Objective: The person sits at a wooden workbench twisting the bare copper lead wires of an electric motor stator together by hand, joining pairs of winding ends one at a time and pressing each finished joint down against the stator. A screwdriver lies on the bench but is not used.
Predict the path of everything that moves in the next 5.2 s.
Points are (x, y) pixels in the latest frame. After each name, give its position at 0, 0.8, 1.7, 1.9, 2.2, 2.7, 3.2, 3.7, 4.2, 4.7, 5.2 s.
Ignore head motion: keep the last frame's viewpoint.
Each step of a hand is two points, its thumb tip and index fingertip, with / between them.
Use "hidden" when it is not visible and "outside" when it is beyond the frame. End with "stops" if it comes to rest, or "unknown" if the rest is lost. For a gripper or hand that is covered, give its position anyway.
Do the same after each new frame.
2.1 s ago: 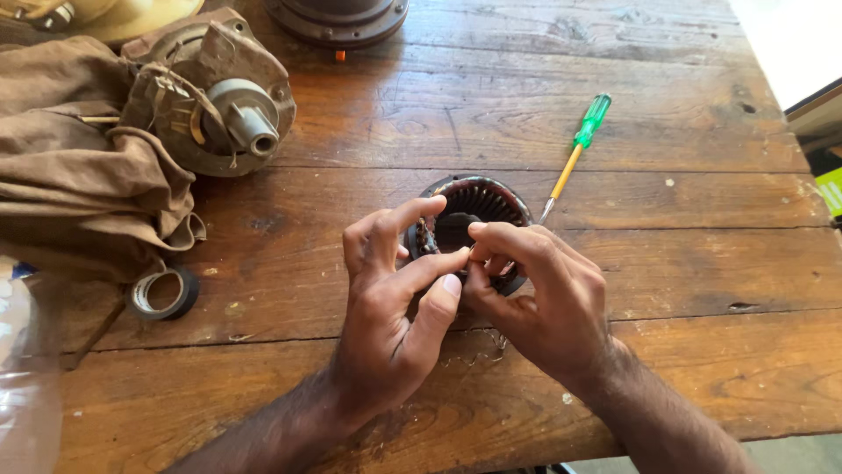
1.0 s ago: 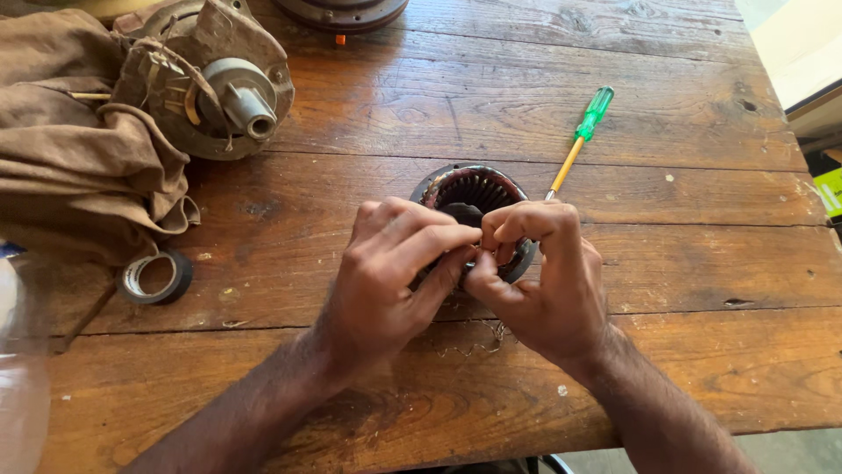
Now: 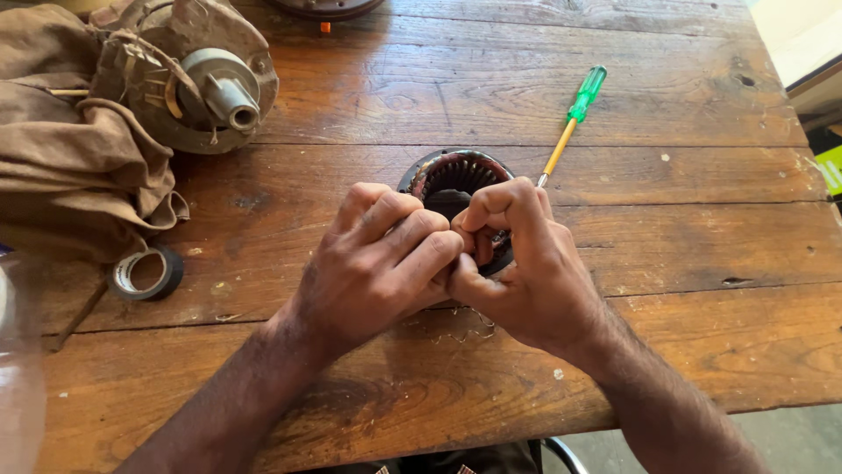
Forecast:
thin copper lead wires: hidden hidden hidden (457, 245) (462, 247) hidden hidden hidden (453, 242) (469, 232) (452, 232)
left hand: (464, 279)/(451, 243) (468, 264)/(449, 241) (456, 283)/(440, 254) (452, 262)/(442, 264) (458, 255)/(448, 235) (459, 265)/(454, 253) (469, 275)/(450, 244) (456, 264)/(437, 246) (445, 263)/(435, 233) (446, 257)/(438, 202) (439, 246)/(440, 224)
right hand: (458, 258)/(478, 215) (456, 260)/(476, 222) (462, 271)/(474, 231) (477, 243)/(501, 207) (474, 245)/(503, 211) (469, 257)/(492, 221) (457, 263)/(476, 219) (452, 259)/(472, 219) (463, 252)/(486, 213) (462, 245)/(458, 200) (457, 235)/(457, 217)

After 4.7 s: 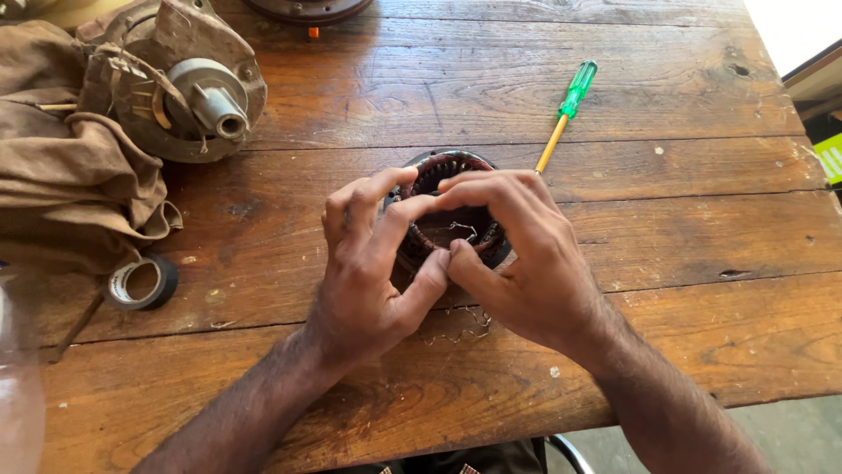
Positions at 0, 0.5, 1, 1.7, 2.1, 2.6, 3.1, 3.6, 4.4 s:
thin copper lead wires: (462, 232) (445, 232) (441, 228) (439, 235) (444, 225) (450, 230) (455, 227) (454, 234) (457, 236)
left hand: (441, 257)/(431, 202) (433, 247)/(434, 225) (427, 239)/(427, 217) (433, 245)/(430, 231) (436, 247)/(434, 229) (436, 244)/(429, 236) (438, 244)/(434, 230) (444, 247)/(443, 232) (447, 251)/(447, 233)
right hand: (456, 245)/(450, 200) (451, 235)/(450, 217) (443, 235)/(447, 213) (454, 251)/(444, 231) (450, 236)/(455, 210) (463, 236)/(463, 202) (468, 241)/(468, 200) (461, 246)/(478, 190) (461, 243)/(490, 182)

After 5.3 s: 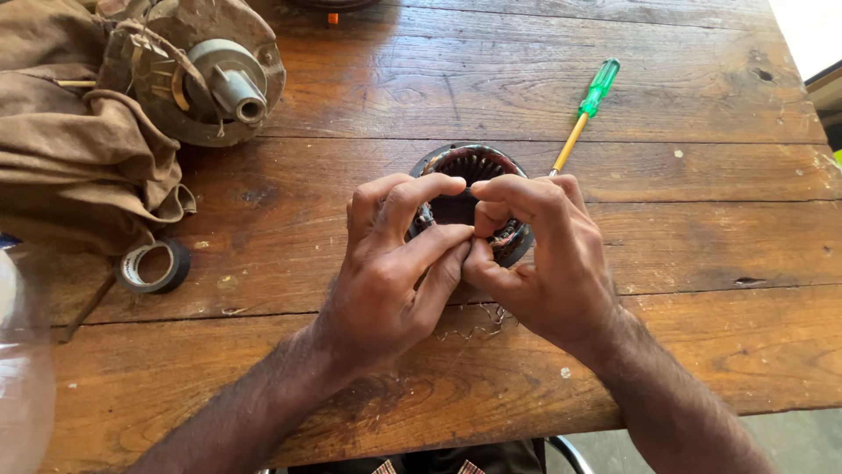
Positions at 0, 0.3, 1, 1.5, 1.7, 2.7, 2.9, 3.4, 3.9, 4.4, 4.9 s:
thin copper lead wires: (474, 236) (473, 239) (470, 243) hidden hidden hidden (471, 245) (456, 251) (443, 248) (431, 244) hidden
left hand: (468, 252)/(469, 234) (448, 259)/(466, 234) (463, 254)/(461, 241) (472, 261)/(461, 243) (474, 283)/(464, 249) (479, 274)/(462, 244) (471, 272)/(452, 240) (446, 248)/(442, 238) (439, 246)/(431, 230) (419, 251)/(415, 238) (437, 269)/(414, 232)
right hand: (479, 235)/(492, 185) (477, 234)/(488, 204) (476, 242)/(501, 204) (476, 255)/(498, 207) (472, 259)/(494, 211) (468, 264)/(487, 212) (474, 251)/(492, 197) (462, 252)/(471, 206) (450, 250)/(466, 205) (442, 256)/(458, 215) (425, 271)/(432, 252)

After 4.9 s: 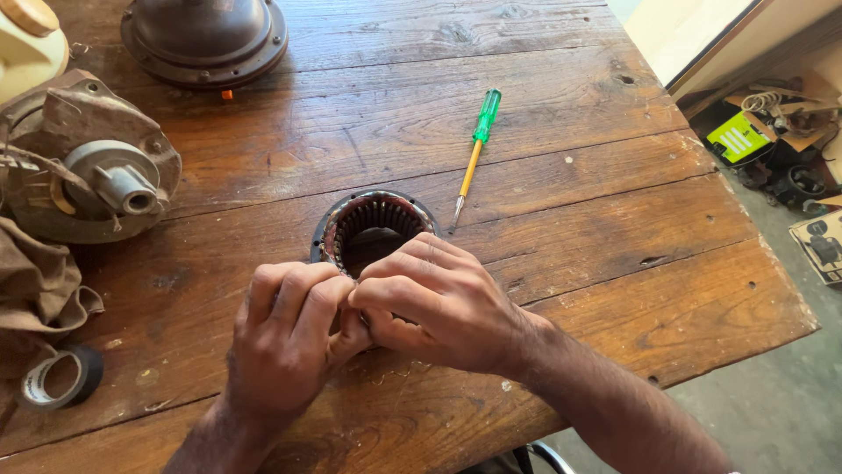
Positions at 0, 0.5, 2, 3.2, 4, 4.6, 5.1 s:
left hand: (378, 311)/(348, 280) (378, 318)/(360, 286) (389, 318)/(372, 283) (386, 324)/(378, 286) (377, 294)/(364, 285) (373, 297)/(351, 282) (368, 291)/(351, 284)
right hand: (364, 316)/(364, 298) (372, 318)/(365, 295) (387, 304)/(379, 280) (389, 301)/(387, 277) (396, 282)/(395, 248) (380, 300)/(372, 268) (380, 291)/(383, 247)

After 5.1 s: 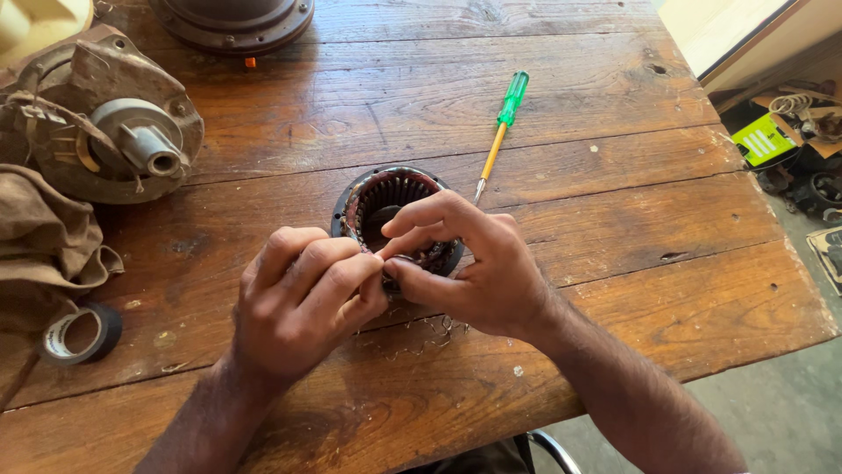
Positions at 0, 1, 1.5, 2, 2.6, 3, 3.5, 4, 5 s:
thin copper lead wires: (384, 262) (387, 257) (389, 254) (390, 257) (391, 261) (389, 265) (388, 244) (391, 253) hidden
left hand: (381, 270)/(365, 262) (385, 271)/(372, 245) (379, 262)/(367, 245) (382, 265)/(371, 242) (387, 272)/(374, 249) (387, 271)/(373, 251) (391, 280)/(381, 253) (395, 284)/(386, 260) (400, 284)/(379, 263)
right hand: (394, 270)/(400, 226) (383, 279)/(390, 263) (400, 257)/(397, 236) (385, 275)/(382, 259) (391, 270)/(394, 237) (392, 267)/(394, 242) (399, 274)/(405, 241) (410, 275)/(413, 240) (399, 285)/(407, 246)

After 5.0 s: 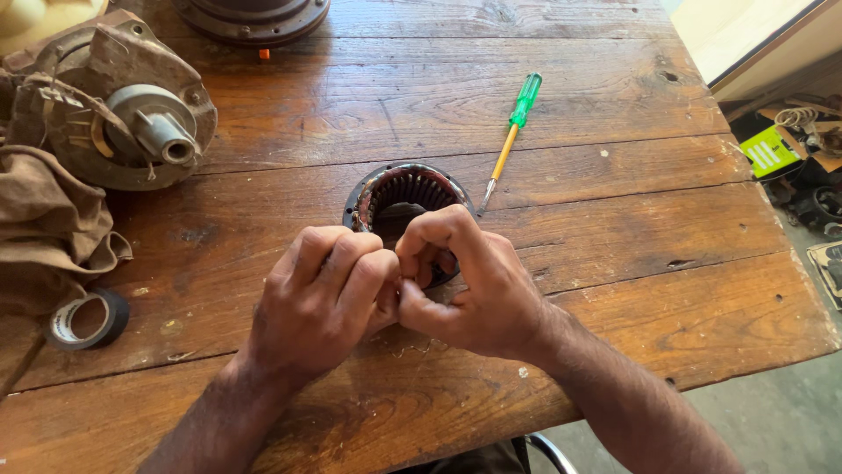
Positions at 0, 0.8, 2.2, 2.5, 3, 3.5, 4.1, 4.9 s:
thin copper lead wires: hidden hidden (388, 247) (388, 261) (389, 249) (388, 248) (401, 248) (408, 250)
left hand: (406, 281)/(385, 259) (406, 290)/(386, 262) (395, 280)/(378, 263) (387, 270)/(376, 263) (385, 264)/(374, 256) (387, 266)/(376, 252) (384, 281)/(389, 250) (403, 277)/(398, 248)
right hand: (405, 282)/(415, 243) (408, 285)/(408, 249) (400, 280)/(409, 234) (400, 281)/(398, 243) (396, 264)/(407, 234) (397, 276)/(405, 233) (407, 265)/(415, 218) (414, 259)/(429, 236)

